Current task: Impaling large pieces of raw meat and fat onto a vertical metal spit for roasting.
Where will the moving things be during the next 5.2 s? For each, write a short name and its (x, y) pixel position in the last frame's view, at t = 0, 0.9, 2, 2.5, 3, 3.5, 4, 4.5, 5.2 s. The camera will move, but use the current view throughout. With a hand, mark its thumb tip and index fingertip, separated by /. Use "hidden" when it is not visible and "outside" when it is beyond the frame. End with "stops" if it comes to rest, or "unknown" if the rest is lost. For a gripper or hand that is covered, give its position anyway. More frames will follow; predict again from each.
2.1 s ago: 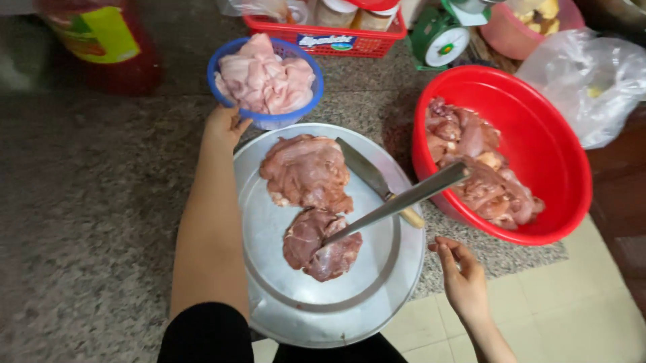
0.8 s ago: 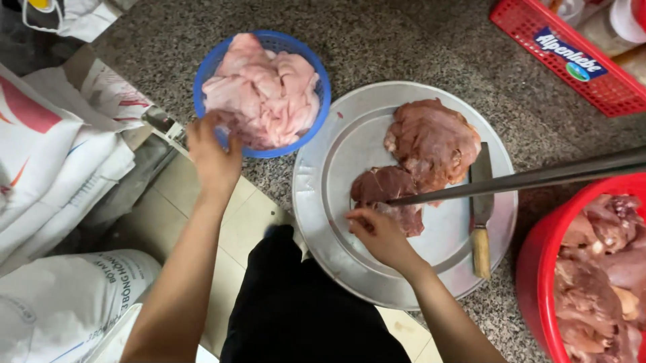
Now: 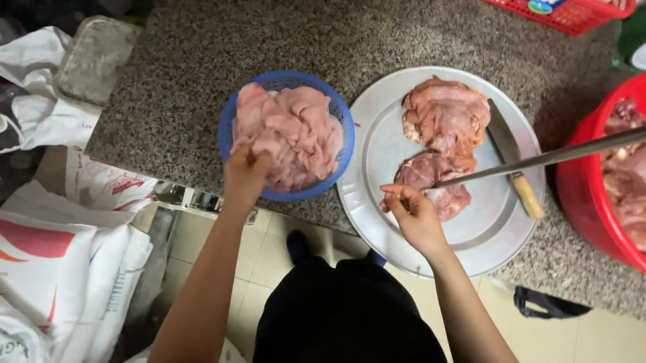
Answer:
pale pink sheet of fat: (271, 156) (270, 150) (289, 77) (280, 143) (279, 119) (273, 57) (306, 103) (291, 98) hidden
left hand: (267, 154)/(266, 147) (226, 140)/(237, 138) (244, 40)/(253, 27) (275, 169)/(262, 138) (280, 116)/(271, 108) (271, 29)/(270, 34) (298, 110)/(298, 92) (318, 144)/(320, 140) (327, 106)/(337, 108)
right hand: (388, 196)/(383, 190) (313, 162)/(311, 146) (333, 64)/(317, 49) (337, 153)/(331, 147) (346, 164)/(341, 158) (345, 164)/(339, 158) (352, 166)/(347, 160) (358, 170)/(353, 164) (316, 151)/(325, 125)

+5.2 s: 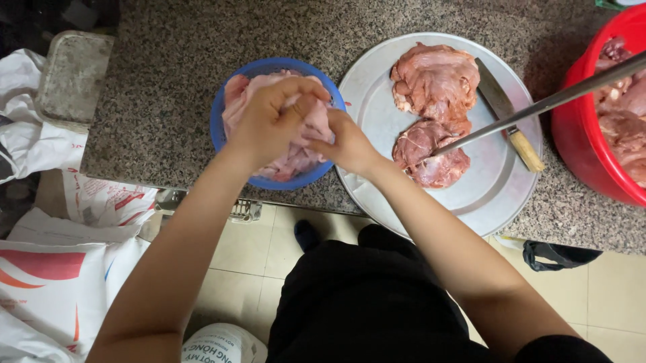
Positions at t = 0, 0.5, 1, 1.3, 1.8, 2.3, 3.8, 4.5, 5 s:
ragged pink sheet of fat: (311, 119) (188, 119) (136, 129) (94, 134) (325, 99) (441, 57) (434, 65) (369, 127) (357, 121)
long pale sheet of fat: hidden hidden hidden hidden hidden hidden (267, 95) (262, 82) (274, 69)
left hand: (311, 100)/(321, 99) (161, 26)/(161, 11) (115, 43)/(113, 31) (108, 31)/(150, 63) (247, 104)/(238, 74) (326, 110)/(326, 93) (252, 98)/(257, 79) (241, 80)/(242, 61) (242, 27)/(257, 22)
right hand: (309, 146)/(311, 118) (296, 140)/(297, 135) (301, 116)/(307, 111) (307, 69)/(307, 79) (416, 40)/(387, 58) outside/(487, 14) outside/(481, 21) (377, 119)/(371, 108) (316, 126)/(312, 115)

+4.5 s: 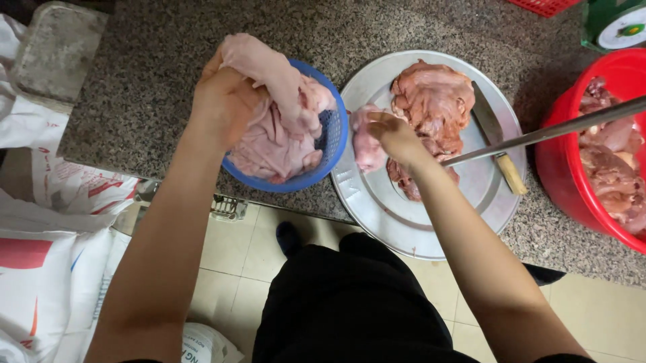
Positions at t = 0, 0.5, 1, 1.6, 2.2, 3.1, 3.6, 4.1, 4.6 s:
long pale sheet of fat: (273, 76) (290, 66) (292, 79) (378, 96) (404, 116) stops
pale pink sheet of fat: hidden hidden hidden hidden hidden hidden hidden (265, 78) (348, 120)
left hand: (244, 66)/(249, 46) (256, 12)/(274, 10) outside/(232, 1) (312, 112)/(320, 97) (265, 129)/(281, 122) (280, 100)/(283, 85) (264, 111)/(259, 96) (272, 59)/(269, 69) (345, 107)/(351, 92)
right hand: (370, 129)/(366, 116) (312, 127)/(310, 114) (363, 83)/(356, 86) (424, 57)/(411, 69) (372, 134)/(367, 128) (375, 141)/(367, 137) (376, 145)/(368, 140) (367, 144)/(359, 138) (399, 113)/(377, 106)

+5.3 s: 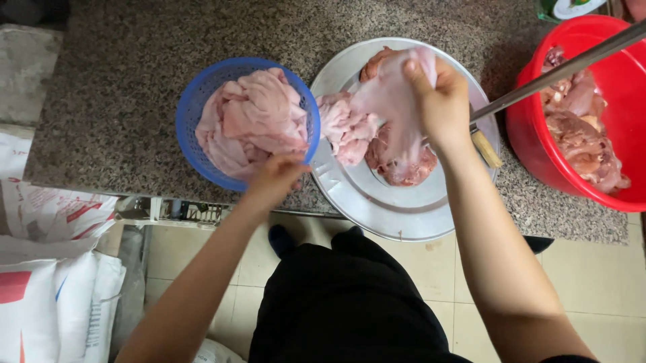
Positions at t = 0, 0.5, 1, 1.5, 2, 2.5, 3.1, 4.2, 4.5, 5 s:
pale pink sheet of fat: (399, 101) (343, 107) stops
pale sheet of fat with a small hole: hidden hidden hidden hidden hidden hidden hidden (219, 124) (198, 91) (291, 123)
left hand: (303, 169)/(305, 162) (206, 134)/(202, 124) (224, 121)/(213, 113) (207, 102)/(205, 96) (219, 90)/(222, 89) (214, 59)/(216, 65) (227, 88)/(218, 87) (196, 120)/(204, 122) (175, 81)/(190, 75) (253, 110)/(266, 110)
right hand: (406, 67)/(400, 77) (325, 186)/(322, 164) (327, 183)/(326, 165) (327, 178)/(325, 163) (321, 176)/(318, 161) (313, 171)/(309, 158) (314, 172)/(309, 158) (277, 162)/(269, 157) (282, 121)/(247, 140) (336, 103)/(326, 93)

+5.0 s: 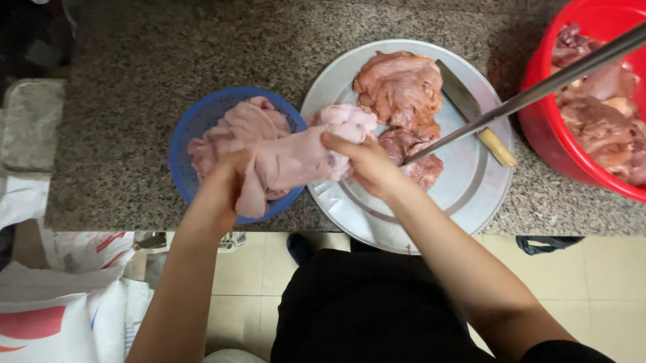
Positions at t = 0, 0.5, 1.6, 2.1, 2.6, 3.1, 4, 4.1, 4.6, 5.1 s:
pale sheet of fat with a small hole: (288, 163) (327, 137) (274, 163) (281, 163) (287, 135) (336, 121) (347, 140) stops
left hand: (248, 157)/(262, 153) (275, 143)/(279, 146) (243, 154)/(250, 147) (247, 144)/(255, 145) (271, 122)/(269, 124) (293, 112)/(298, 98) (287, 108)/(285, 96) (277, 117)/(275, 102) (220, 173)/(217, 165) (258, 169)/(240, 163)
right hand: (327, 138)/(317, 127) (363, 135)/(366, 132) (301, 178)/(292, 157) (322, 187)/(316, 178) (313, 132)/(319, 132) (352, 81)/(350, 88) (360, 109)/(373, 110) (366, 117)/(373, 116) (373, 154)/(367, 151) (367, 156)/(360, 152)

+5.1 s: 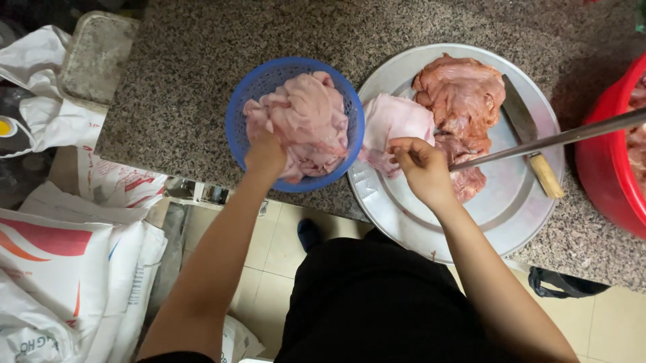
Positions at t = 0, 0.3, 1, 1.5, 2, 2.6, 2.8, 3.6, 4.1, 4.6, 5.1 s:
pale pink sheet of fat: hidden (267, 139) (385, 128) (419, 136) (409, 131) (409, 131) (409, 131) (409, 131) hidden hidden hidden
pale pink sheet of fat: hidden hidden hidden hidden hidden hidden (268, 123) (276, 103) (368, 122) (399, 128) (399, 128)
left hand: (284, 145)/(268, 136) (272, 140)/(269, 132) (374, 116)/(378, 95) (372, 145)/(372, 132) (254, 125)/(254, 115) (264, 121)/(257, 118) (270, 126)/(260, 122) (278, 63)/(282, 50) (368, 82)/(381, 60) (341, 79)/(327, 46) (266, 123)/(258, 119)
right hand: (397, 151)/(391, 146) (397, 153)/(390, 148) (376, 118)/(374, 109) (409, 98)/(431, 60) (405, 137)/(409, 122) (387, 144)/(385, 139) (386, 147)/(383, 139) (358, 151)/(353, 142) (393, 108)/(378, 106) (421, 124)/(436, 113) (408, 134)/(408, 126)

